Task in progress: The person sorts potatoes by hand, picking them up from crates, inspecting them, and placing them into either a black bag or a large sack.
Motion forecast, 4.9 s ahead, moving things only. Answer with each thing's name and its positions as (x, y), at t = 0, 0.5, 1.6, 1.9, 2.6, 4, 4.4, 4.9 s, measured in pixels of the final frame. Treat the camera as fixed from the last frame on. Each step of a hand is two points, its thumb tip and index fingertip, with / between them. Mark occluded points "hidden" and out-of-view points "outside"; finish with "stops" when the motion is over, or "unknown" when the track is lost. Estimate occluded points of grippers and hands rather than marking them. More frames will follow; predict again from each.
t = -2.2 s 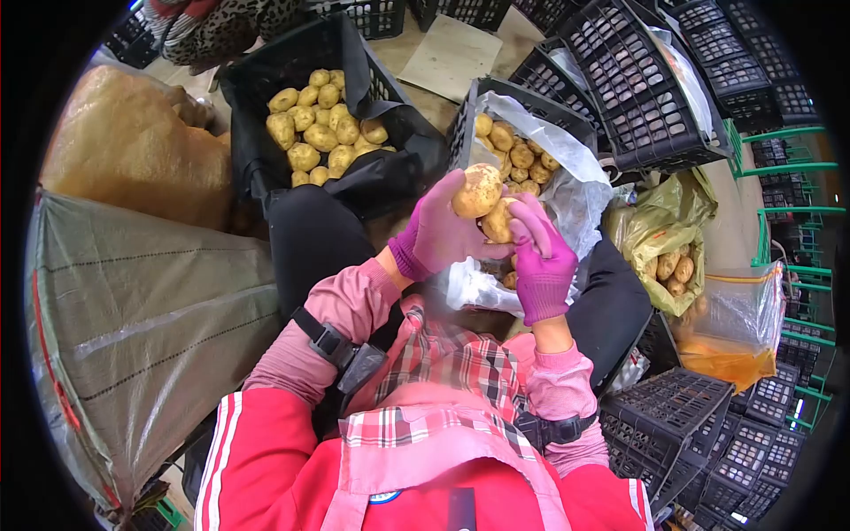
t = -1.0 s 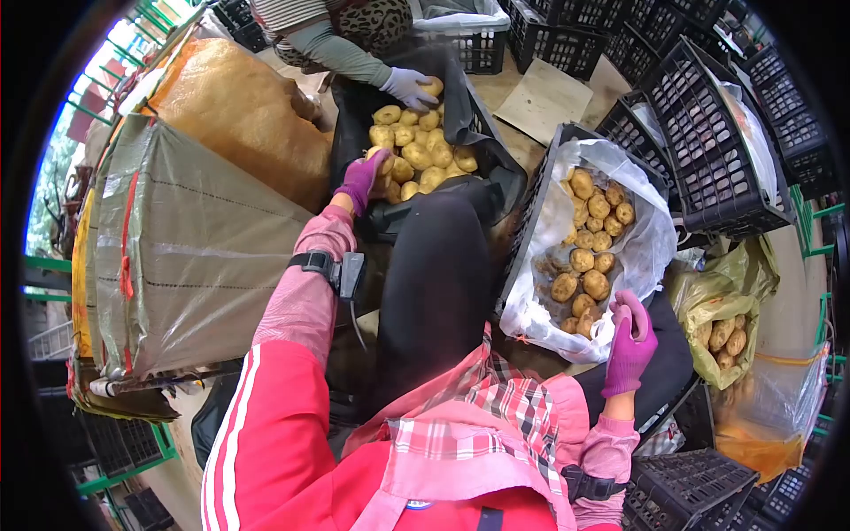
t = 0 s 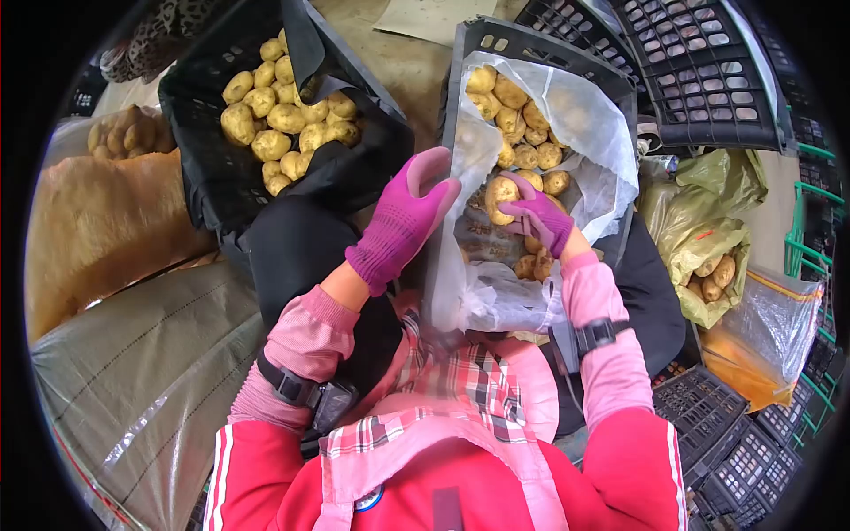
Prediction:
yellow potato: (501, 200) (500, 260) (436, 225) (259, 147) hidden hidden hidden hidden
left hand: (454, 184)/(445, 156) (501, 246)/(511, 213) (378, 212)/(417, 168) (258, 151)/(247, 132) (427, 146)/(431, 127) (467, 212)/(472, 169) (458, 193)/(485, 166) (457, 211)/(497, 177)
right hand: (503, 208)/(504, 179) (519, 302)/(524, 221) (548, 246)/(537, 217) (528, 238)/(523, 219) (443, 256)/(444, 251) (490, 255)/(517, 200) (459, 238)/(550, 180) (566, 221)/(554, 193)

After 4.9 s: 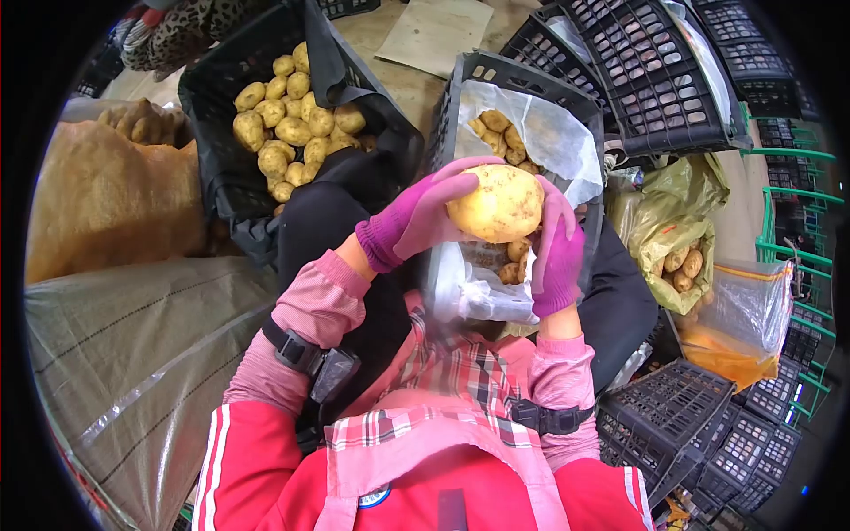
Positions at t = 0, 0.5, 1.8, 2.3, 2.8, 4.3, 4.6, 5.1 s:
large yellow potato: (495, 203) (314, 124) hidden hidden hidden hidden hidden hidden
round yellow potato: hidden hidden (527, 174) (526, 204) hidden hidden hidden hidden
mud-speckled potato: hidden hidden hidden hidden (532, 216) (518, 182) (502, 181) (498, 179)
left hand: (479, 180)/(500, 165) (307, 120)/(314, 108) (493, 170)/(492, 161) (524, 221)/(524, 184) (336, 113)/(359, 117) (508, 205)/(511, 144) (510, 215)/(498, 142) (498, 195)/(487, 136)
right hand: (553, 197)/(542, 181) (518, 209)/(510, 199) (548, 169)/(527, 156) (540, 225)/(543, 188) (539, 208)/(536, 193) (516, 203)/(546, 157) (521, 186)/(527, 158) (515, 187)/(515, 156)

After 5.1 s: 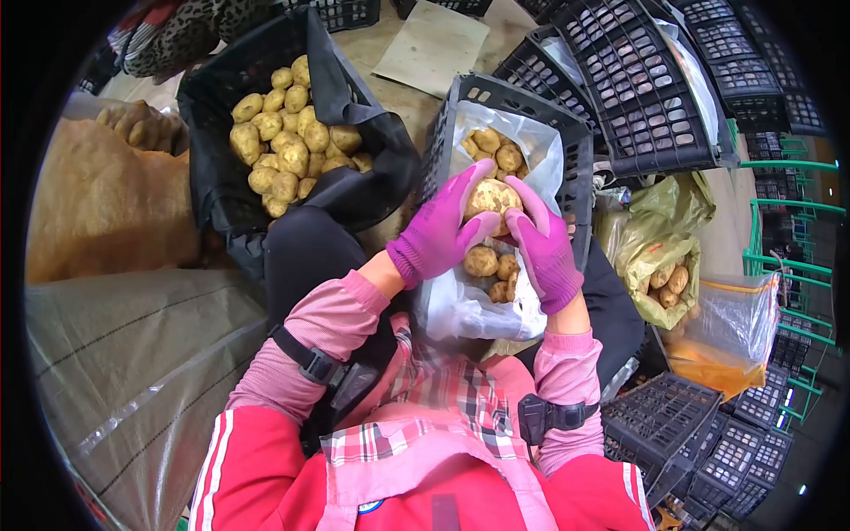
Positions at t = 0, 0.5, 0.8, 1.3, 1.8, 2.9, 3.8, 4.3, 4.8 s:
mud-speckled potato: (493, 204) (467, 191) (318, 148) hidden hidden hidden hidden hidden hidden
large round potato: (481, 262) (481, 262) (481, 262) (481, 262) (481, 262) (481, 262) (492, 240) (502, 251) (508, 262)
black liner bag: (295, 146) (295, 146) (295, 146) (292, 129) (289, 127) (303, 142) stops
left hand: (493, 220)/(484, 163) (469, 210)/(448, 156) (337, 161)/(311, 145) (368, 111)/(352, 116) (370, 104)/(366, 104) (417, 197)/(408, 187) (482, 254)/(477, 219) (475, 237)/(483, 214) (482, 239)/(493, 231)
right hand: (509, 212)/(509, 182) (508, 207)/(518, 175) (379, 139)/(407, 106) (406, 144)/(404, 138) (383, 88)/(392, 93) (500, 195)/(497, 190) (525, 257)/(512, 205) (548, 260)/(511, 237) (553, 268)/(502, 246)

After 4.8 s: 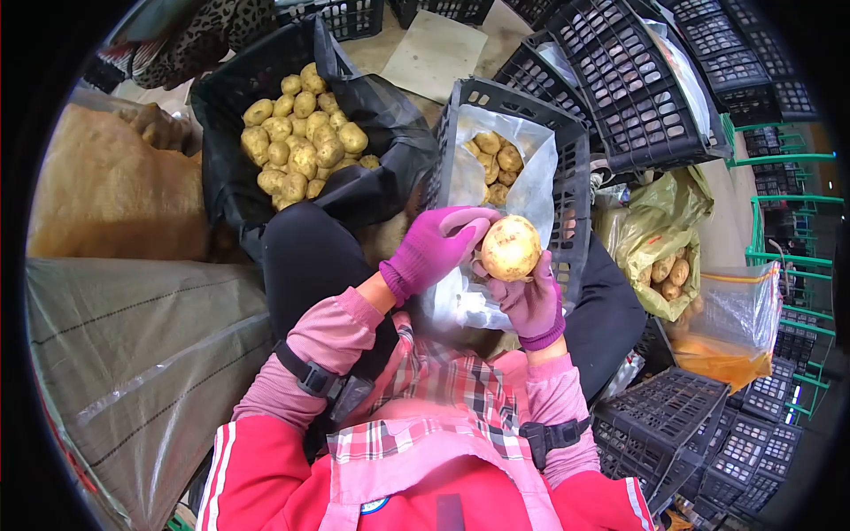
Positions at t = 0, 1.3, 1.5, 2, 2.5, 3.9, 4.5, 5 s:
oblong potato with dark patch: hidden hidden hidden hidden hidden (479, 266) (486, 291) (466, 302)
left hand: (484, 222)/(494, 216) (473, 221)/(471, 198) (469, 217)/(465, 198) (472, 208)/(469, 192) (474, 211)/(472, 193) (492, 210)/(517, 231) (504, 244)/(507, 217) (501, 251)/(513, 221)
right hand: (553, 249)/(503, 232) (763, 298)/(771, 288) (571, 243)/(569, 224) (469, 208)/(478, 180) (465, 213)/(477, 188) (527, 259)/(548, 209) (514, 233)/(520, 210) (528, 234)/(535, 201)

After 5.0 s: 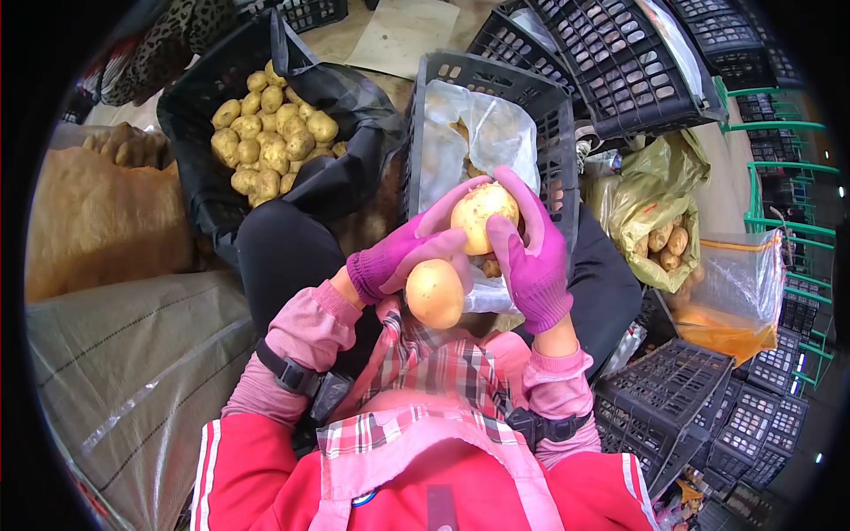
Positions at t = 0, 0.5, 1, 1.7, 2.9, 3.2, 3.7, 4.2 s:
blemished yellow potato: (483, 216) (491, 218) (492, 224) (637, 298) hidden hidden hidden hidden
oblong potato with dark patch: (434, 293) (437, 296) (448, 287) (431, 234) (471, 234) (478, 241) (481, 237) (485, 243)
left hand: (465, 237)/(484, 200) (475, 240)/(483, 182) (479, 244)/(483, 197) (438, 193)/(465, 208) (460, 248)/(471, 204) (485, 289)/(480, 209) (446, 235)/(467, 212) (434, 211)/(475, 253)
right hand: (494, 216)/(503, 177) (512, 226)/(515, 177) (502, 215)/(508, 197) (646, 305)/(653, 276) (670, 260)/(679, 247) (486, 231)/(506, 191) (529, 222)/(510, 210) (532, 249)/(518, 215)

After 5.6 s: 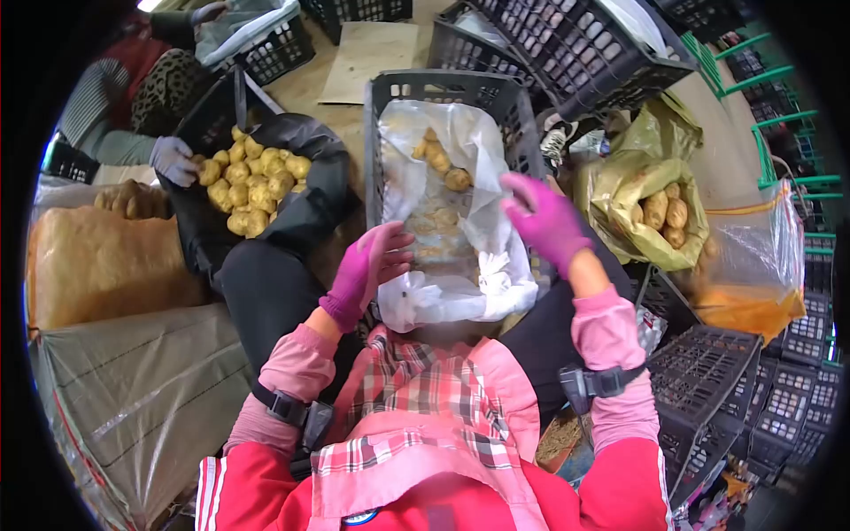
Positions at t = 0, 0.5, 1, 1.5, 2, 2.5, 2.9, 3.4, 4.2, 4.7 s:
small oval potato: hidden hidden hidden (421, 184) (365, 248) (370, 296) (403, 324) hidden hidden hidden
small round spotted potato: hidden hidden hidden (439, 162) (419, 205) (384, 240) (396, 244) (448, 309) (415, 231) (403, 210)
left hand: (387, 231)/(400, 227) (392, 227)/(403, 224) (399, 233)/(409, 226) (385, 219)/(395, 213) (366, 240)/(374, 208) (367, 250)/(393, 213) (395, 276)/(359, 211) unknown
right hand: (512, 202)/(512, 183) (451, 195)/(457, 170) (445, 198)/(460, 172) (451, 156)/(426, 165) (407, 234)/(427, 183) (388, 255)/(398, 215) (422, 302)/(417, 250) (467, 320)/(461, 260) (419, 247)/(438, 203) (404, 230)/(416, 187)

